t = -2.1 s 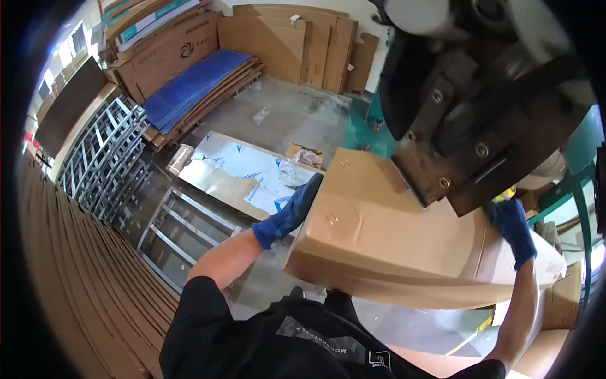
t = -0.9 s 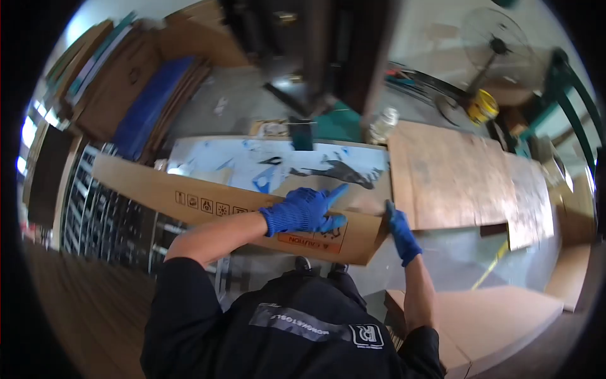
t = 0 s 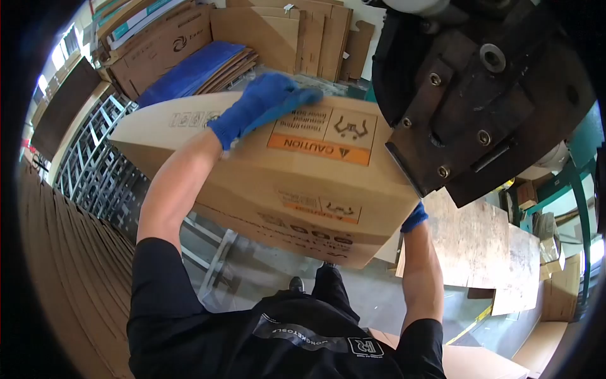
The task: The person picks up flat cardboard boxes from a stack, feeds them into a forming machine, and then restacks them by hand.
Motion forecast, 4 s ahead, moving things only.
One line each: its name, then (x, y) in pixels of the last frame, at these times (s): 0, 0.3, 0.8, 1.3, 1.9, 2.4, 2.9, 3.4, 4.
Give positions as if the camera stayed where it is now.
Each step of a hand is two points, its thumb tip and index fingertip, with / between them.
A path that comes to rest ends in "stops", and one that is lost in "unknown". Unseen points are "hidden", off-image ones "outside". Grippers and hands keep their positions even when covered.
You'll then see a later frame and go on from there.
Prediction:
long printed cardboard box: (279, 175) (277, 164) (297, 206) (385, 175) (412, 257) (398, 240) (407, 258) (433, 230) (437, 238)
left hand: (320, 97)/(292, 106) (324, 90)/(294, 97) (352, 153)/(328, 155) unknown
right hand: (405, 174)/(401, 165) (401, 166)/(396, 157) (443, 233)/(450, 216) (483, 290)/(479, 270) (451, 248)/(464, 238) (404, 236)/(413, 235) (453, 243)/(462, 251) (510, 198)/(514, 200) (508, 211)/(511, 207)

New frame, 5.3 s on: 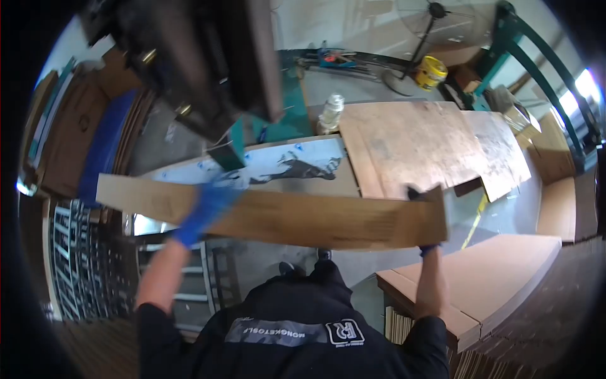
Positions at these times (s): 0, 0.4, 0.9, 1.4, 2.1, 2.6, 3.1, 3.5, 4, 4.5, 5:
long printed cardboard box: (284, 218) (177, 217) (114, 223) (146, 181) (149, 237) (66, 271) hidden hidden hidden hidden hidden
left hand: (238, 196)/(237, 174) (271, 213)/(259, 205) (174, 145)/(177, 150) (141, 113)/(133, 131) (154, 156)/(145, 171) (76, 208)/(73, 230) unknown
right hand: (416, 208)/(410, 209) (321, 167)/(322, 182) (289, 144)/(282, 143) (283, 105)/(279, 105) (343, 170)/(343, 164) (204, 221)/(200, 211) unknown

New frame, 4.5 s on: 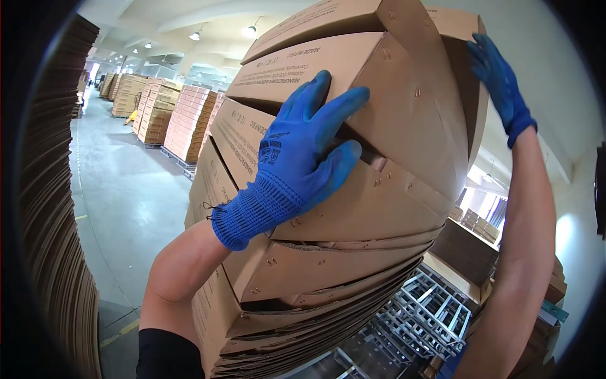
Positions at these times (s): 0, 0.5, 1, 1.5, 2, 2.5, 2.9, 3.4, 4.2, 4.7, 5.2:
long printed cardboard box: (459, 62) (436, 53) hidden hidden hidden hidden hidden hidden hidden hidden hidden
left hand: (343, 143)/(356, 95) (338, 141)/(353, 100) (510, 181)/(518, 139) unknown
right hand: (483, 45)/(476, 36) (463, 42)/(450, 43) (394, 296)/(405, 277) unknown

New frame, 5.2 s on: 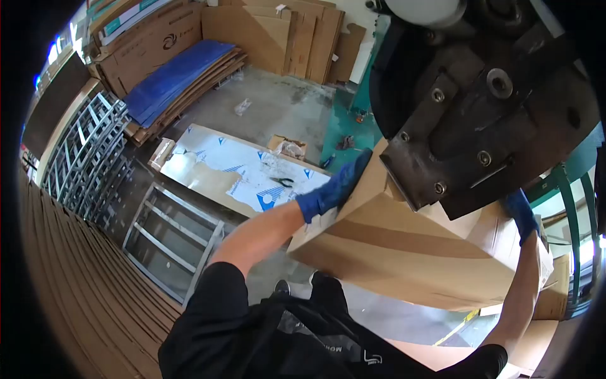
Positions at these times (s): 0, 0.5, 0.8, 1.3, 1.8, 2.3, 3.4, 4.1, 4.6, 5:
long printed cardboard box: (421, 242) (420, 241) (399, 253) (398, 306) (307, 243) (265, 223) (278, 213) (395, 185) (421, 180) (396, 250)
left hand: (359, 166)/(366, 159) (331, 192)/(340, 184) (298, 182)/(315, 166) (355, 291)/(363, 277) (399, 285)/(408, 248) (355, 202)/(359, 197) (362, 156)/(334, 158) unknown
right hand: (497, 186)/(498, 194) (489, 216)/(492, 230) (456, 234)/(470, 251) (352, 334)/(359, 315) (422, 284)/(416, 283) (376, 238)/(379, 221) (388, 229)/(385, 212) (499, 295)/(500, 276) (528, 283)/(540, 272) (390, 253)/(408, 249)

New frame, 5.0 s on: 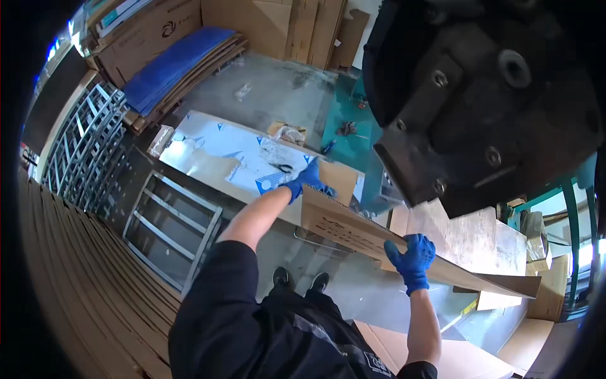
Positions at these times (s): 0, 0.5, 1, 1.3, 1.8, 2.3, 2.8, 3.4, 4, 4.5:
long printed cardboard box: (393, 244) (390, 245) (386, 254) (406, 230) (424, 233) (382, 285) (394, 284) (272, 226) (257, 217) (262, 163)
left hand: (334, 187)/(327, 157) (311, 213)/(307, 216) (368, 149)/(378, 147) (338, 165)/(350, 157) (346, 180)/(354, 168) (277, 168)/(307, 159) (339, 258)/(351, 246) (345, 284)/(347, 266) (338, 178)/(325, 170) (297, 81)/(272, 88)
right hand: (387, 247)/(405, 243) (382, 230)/(394, 231) (496, 216)/(497, 216) (495, 202)/(497, 217) (491, 197)/(493, 211) (425, 241)/(442, 252) (321, 304)/(316, 290) (388, 228)/(382, 240) (388, 214)/(386, 202) (393, 172)/(389, 164)

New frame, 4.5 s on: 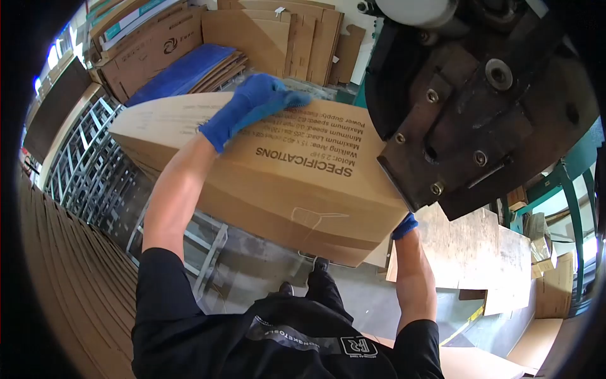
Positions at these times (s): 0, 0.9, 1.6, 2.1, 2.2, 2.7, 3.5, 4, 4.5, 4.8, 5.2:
long printed cardboard box: (275, 175) (239, 232) hidden hidden hidden hidden hidden hidden hidden hidden hidden
left hand: (304, 100)/(280, 106) (333, 218)/(301, 216) unknown
right hand: (395, 183)/(391, 176) (363, 235)/(362, 224) unknown

